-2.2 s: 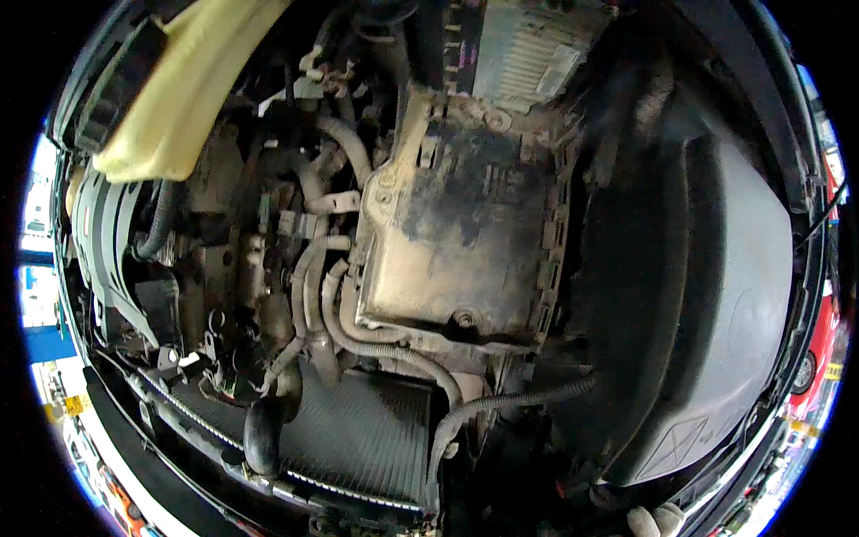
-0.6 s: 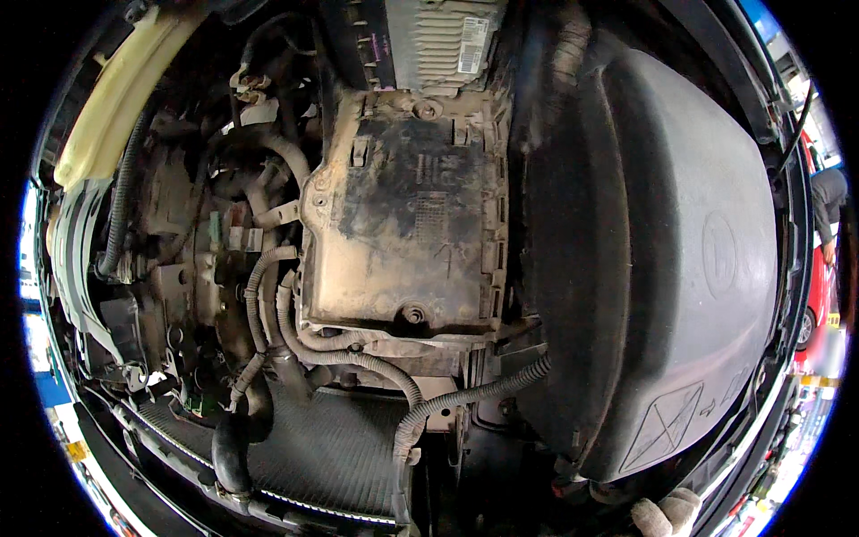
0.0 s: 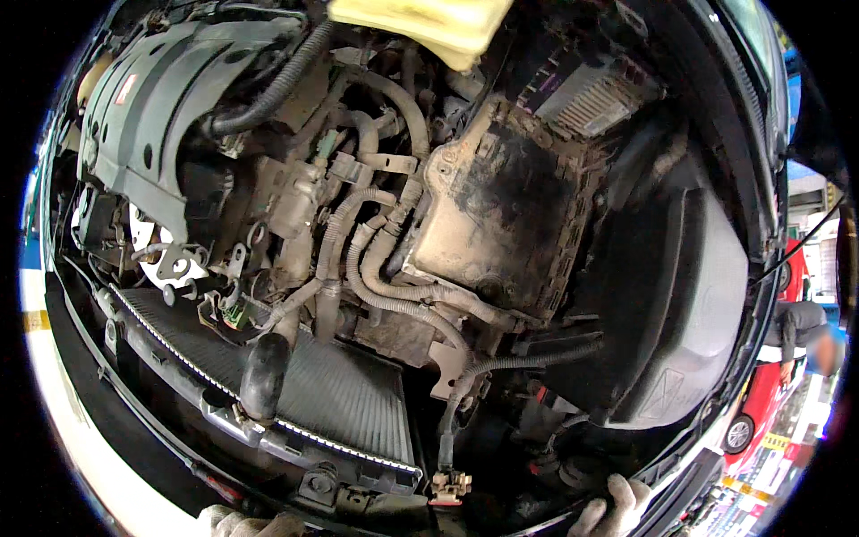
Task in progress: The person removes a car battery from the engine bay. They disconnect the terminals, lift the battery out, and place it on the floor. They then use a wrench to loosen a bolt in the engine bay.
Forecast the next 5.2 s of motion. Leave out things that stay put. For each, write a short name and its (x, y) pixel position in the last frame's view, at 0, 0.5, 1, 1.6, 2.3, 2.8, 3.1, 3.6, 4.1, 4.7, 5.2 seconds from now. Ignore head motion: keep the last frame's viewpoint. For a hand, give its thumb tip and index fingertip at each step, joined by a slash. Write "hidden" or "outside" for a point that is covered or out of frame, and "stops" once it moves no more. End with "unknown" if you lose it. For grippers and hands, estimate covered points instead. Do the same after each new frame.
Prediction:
left hand: (295, 535)/(292, 518) (290, 513)/(289, 510) (266, 460)/(249, 420) (235, 428)/(216, 361) outside outside (553, 536)/(557, 530) outside/(566, 534) outside outside outside
right hand: (596, 497)/(616, 475) (588, 490)/(614, 470) outside (559, 528)/(569, 524) outside outside outside outside outside outside outside

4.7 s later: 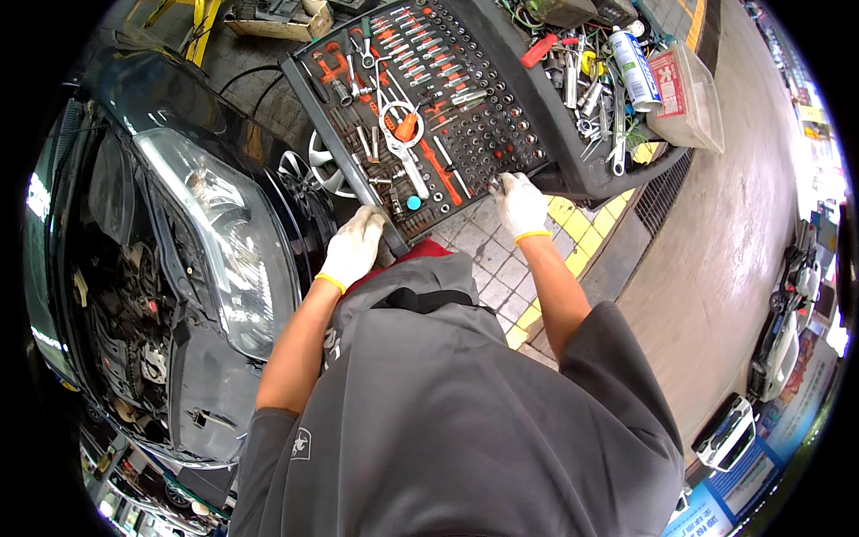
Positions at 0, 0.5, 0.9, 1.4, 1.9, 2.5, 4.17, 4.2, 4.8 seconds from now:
small chrome ratchet wrench: (497, 184) (489, 178) (475, 151) (443, 165) (318, 273) (182, 395) (115, 217) (115, 217) (114, 225)
short chrome extension bar with socket: hidden hidden hidden hidden (303, 297) (179, 408) hidden hidden hidden
left hand: (379, 221)/(381, 217) (373, 234)/(376, 227) (373, 234)/(376, 228) (356, 238)/(361, 225) (307, 310)/(310, 295) (178, 410)/(179, 395) (168, 371)/(160, 365) stops
right hand: (496, 187)/(503, 181) (486, 182)/(496, 178) (477, 151)/(485, 150) (420, 177)/(420, 173) (304, 291)/(303, 279) (157, 388)/(178, 385) (118, 231)/(116, 209) (118, 231)/(116, 209) (116, 235)/(120, 220)

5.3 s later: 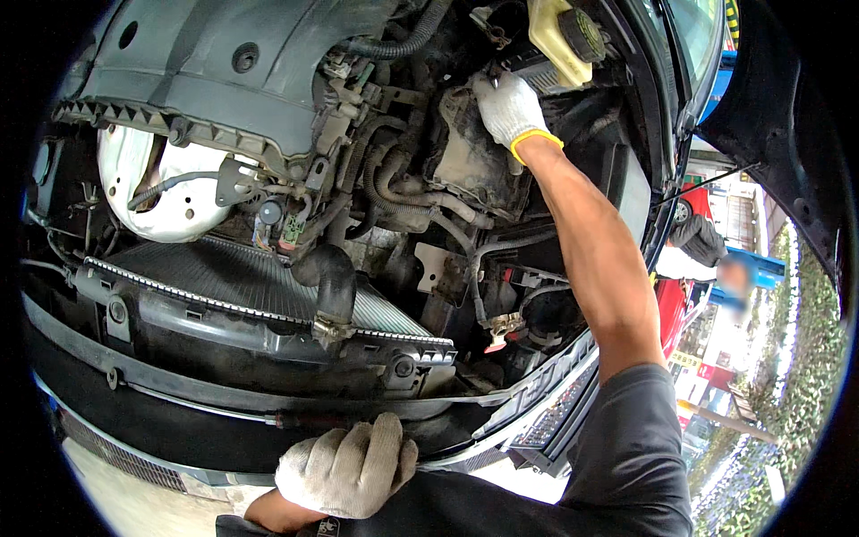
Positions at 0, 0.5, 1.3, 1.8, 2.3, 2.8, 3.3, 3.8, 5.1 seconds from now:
left hand: (402, 443)/(385, 412) (401, 447)/(393, 418) (469, 84)/(471, 136) (458, 93)/(437, 86) (438, 92)/(435, 74) (440, 91)/(440, 80) (445, 93)/(444, 83) (437, 89)/(433, 78) (444, 90)/(442, 69)
right hand: (481, 87)/(480, 83) (464, 83)/(464, 95) (460, 73)/(455, 73) (466, 65)/(456, 77) (447, 76)/(439, 94) (464, 106)/(460, 100) (477, 85)/(476, 76) (460, 97)/(456, 88) (480, 87)/(474, 78)

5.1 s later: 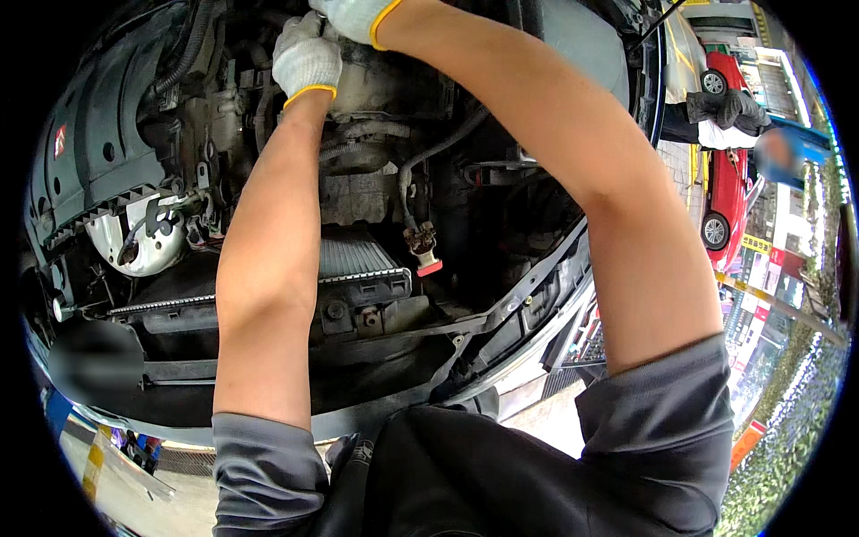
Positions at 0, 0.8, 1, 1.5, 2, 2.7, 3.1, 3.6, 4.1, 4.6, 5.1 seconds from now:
left hand: (313, 35)/(302, 20) (297, 31)/(287, 18) (293, 27)/(286, 15) (293, 27)/(277, 19) (287, 30)/(277, 20) (295, 28)/(295, 14) (285, 34)/(277, 21) (284, 32)/(276, 18) (295, 30)/(287, 17) (281, 33)/(267, 26) (277, 33)/(262, 22)
right hand: (318, 17)/(316, 12) (319, 7)/(322, 6) (313, 16)/(314, 16) (305, 13)/(301, 10) (312, 13)/(308, 11) (323, 12)/(320, 11) (307, 19)/(309, 19) (307, 19)/(307, 17) (310, 9)/(310, 7) (305, 10)/(303, 7) (300, 14)/(297, 13)

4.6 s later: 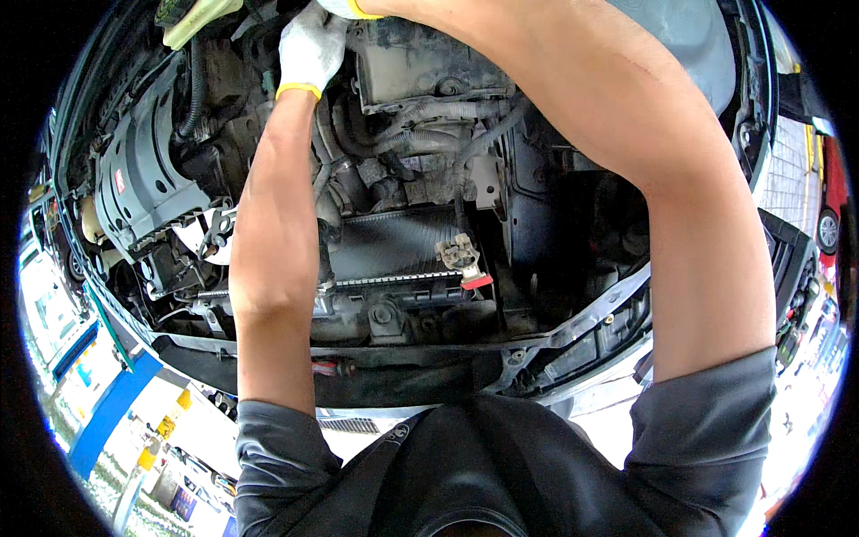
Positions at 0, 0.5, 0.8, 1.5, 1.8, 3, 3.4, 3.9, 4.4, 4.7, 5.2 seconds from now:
small chrome ratchet wrench: hidden hidden hidden hidden hidden hidden hidden hidden hidden outside (730, 307)
left hand: (336, 18)/(321, 13) (332, 18)/(315, 11) (327, 19)/(319, 15) (321, 23)/(308, 14) (355, 27)/(336, 10) (357, 31)/(336, 30) outside unknown
right hand: outside (332, 2)/outside (333, 5)/(332, 1) (329, 9)/(329, 6) (352, 1)/(356, 1) outside outside (324, 4)/(321, 4) (331, 10)/(345, 5) (588, 76)/(496, 27) (730, 307)/(733, 297)

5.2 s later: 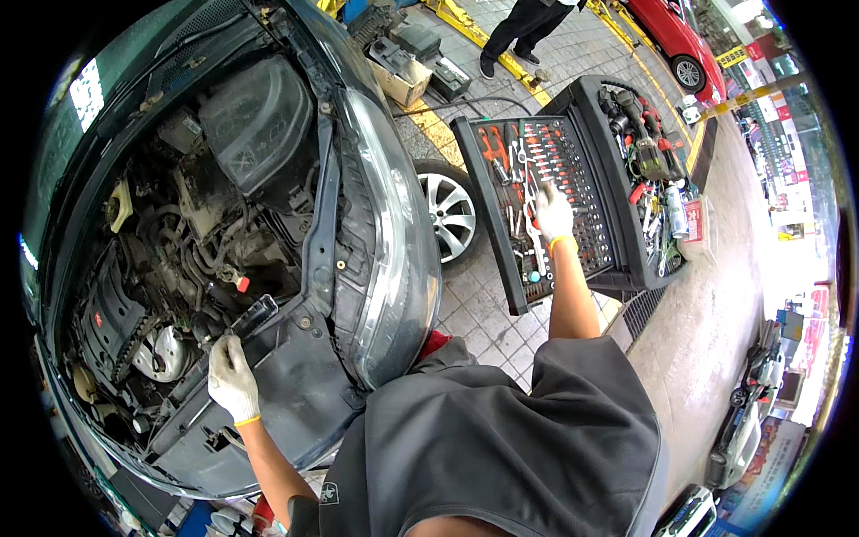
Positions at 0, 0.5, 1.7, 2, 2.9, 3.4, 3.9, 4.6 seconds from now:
small chrome ratchet wrench: (542, 192) hidden hidden hidden hidden hidden (576, 262) (596, 366)
short chrome extension bar with socket: hidden hidden hidden hidden hidden hidden (565, 265) (589, 365)
left hand: (230, 340)/(228, 338) (233, 336)/(231, 338) (210, 229)/(222, 239) (213, 231)/(224, 237) (215, 309)/(200, 307) (238, 309)/(227, 306) (303, 314)/(289, 296) (592, 370)/(587, 363)
right hand: (538, 191)/(541, 183) (532, 214)/(545, 204) (239, 101)/(240, 95) (238, 100)/(240, 94) (259, 112)/(262, 95) (537, 242)/(545, 227) (575, 268)/(575, 254) (594, 374)/(585, 364)

